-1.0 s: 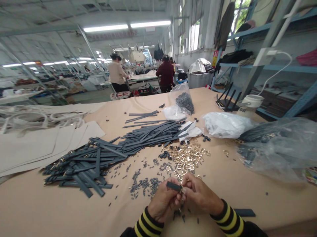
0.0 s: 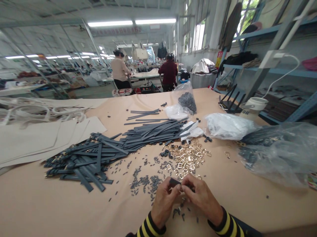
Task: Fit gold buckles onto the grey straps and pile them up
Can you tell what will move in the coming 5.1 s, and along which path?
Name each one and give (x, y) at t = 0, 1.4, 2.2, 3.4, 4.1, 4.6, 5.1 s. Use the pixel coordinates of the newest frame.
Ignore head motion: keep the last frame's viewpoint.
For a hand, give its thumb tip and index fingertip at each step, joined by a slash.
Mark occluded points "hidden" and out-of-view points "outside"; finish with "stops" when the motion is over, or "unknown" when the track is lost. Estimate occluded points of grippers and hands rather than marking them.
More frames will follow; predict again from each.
grey strap: (186, 188) (182, 201) (184, 188) (190, 179) (197, 172) (195, 170) (194, 170)
left hand: (181, 185)/(181, 189) (178, 204)/(183, 196) (176, 181)/(174, 185) (175, 176)/(174, 181) stops
right hand: (182, 187)/(183, 190) (182, 203)/(186, 197) (183, 194)/(184, 197) (173, 160)/(174, 160) (183, 182)/(189, 181) (183, 177)/(186, 180) (183, 177)/(185, 177)

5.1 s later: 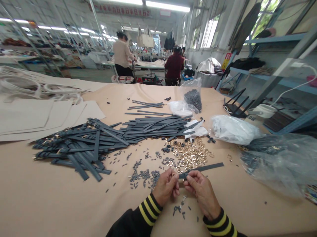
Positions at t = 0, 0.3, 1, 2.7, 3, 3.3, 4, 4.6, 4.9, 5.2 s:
grey strap: (199, 170) (199, 169) (202, 172) (201, 170) (201, 170) (201, 171) (191, 182) (187, 187) (186, 187) (183, 185)
small dark keeper loop: (186, 176) (185, 176) (182, 175) (181, 178) hidden hidden hidden (186, 187) (186, 187) hidden
right hand: (187, 176)/(188, 176) (187, 175)/(187, 174) (184, 176)/(186, 175) (182, 178)/(180, 178) unknown

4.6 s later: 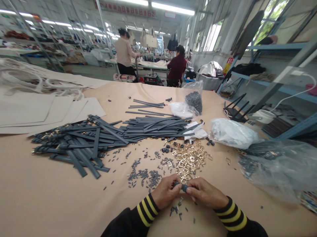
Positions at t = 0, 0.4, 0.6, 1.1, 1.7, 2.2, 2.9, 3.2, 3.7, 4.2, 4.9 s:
grey strap: (185, 188) (184, 188) (181, 186) (82, 139) hidden hidden hidden hidden hidden hidden hidden
grey strap: hidden hidden hidden hidden (168, 145) (218, 178) (205, 180) (210, 185) (176, 168) (177, 168) (184, 163)
left hand: (181, 186)/(181, 189) (182, 187)/(182, 186) (185, 189)/(185, 185) (93, 133)/(91, 132) (151, 139)/(154, 140) (181, 173)/(183, 173) (175, 169)/(173, 168) (175, 169)/(171, 168) (174, 173)/(176, 173) (176, 175)/(178, 172) (171, 154)/(173, 153)
right hand: (187, 188)/(193, 200) (185, 188)/(192, 199) (181, 189)/(186, 200) (190, 176)/(189, 181) (191, 172)/(188, 177) (210, 170)/(201, 172) (199, 179)/(196, 184) (181, 175)/(180, 177) (179, 170)/(179, 174) (180, 170)/(180, 174) (185, 167)/(185, 170)

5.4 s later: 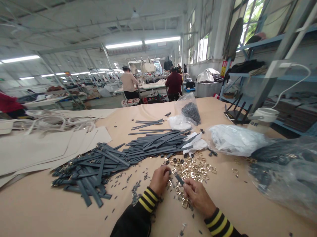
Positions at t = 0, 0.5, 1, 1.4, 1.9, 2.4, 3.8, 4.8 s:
grey strap: (182, 182) (176, 191) (176, 193) (176, 198) (183, 182) (183, 182) (188, 186) (182, 196)
left hand: (168, 172)/(171, 172) (172, 185)/(171, 185) (174, 188)/(174, 192) (174, 192)/(174, 198) (171, 174)/(173, 176) (174, 174)/(176, 174) (179, 190)/(181, 194) (179, 197)/(180, 200)
right hand: (183, 184)/(184, 190) (180, 191)/(182, 200) (178, 192)/(182, 203) (176, 201)/(179, 205) (185, 187)/(186, 193) (185, 186)/(187, 191) (181, 190)/(183, 193) (176, 202)/(174, 204)

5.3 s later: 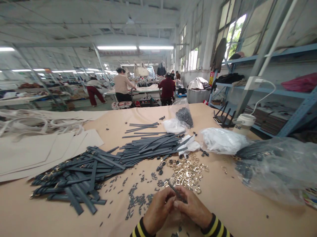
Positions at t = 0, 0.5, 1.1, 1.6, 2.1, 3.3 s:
grey strap: (179, 196) (180, 197) (178, 199) (176, 190) (175, 202) (176, 202)
gold buckle: (175, 196) (174, 198) (174, 197) (168, 194) stops
left hand: (175, 198)/(179, 201) (173, 197)/(175, 199) (172, 197)/(174, 201) (169, 192)/(169, 193) (167, 189)/(165, 192) (168, 193)/(167, 194)
right hand: (174, 203)/(171, 196) (174, 200)/(174, 204) (173, 203)/(171, 204) (178, 192)/(177, 197) (179, 204)/(176, 206) (180, 203)/(180, 207)

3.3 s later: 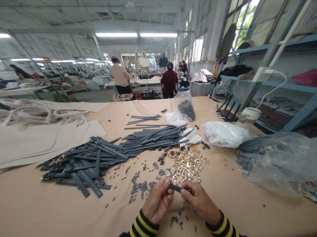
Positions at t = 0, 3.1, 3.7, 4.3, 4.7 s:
grey strap: (177, 189) hidden hidden hidden (185, 196)

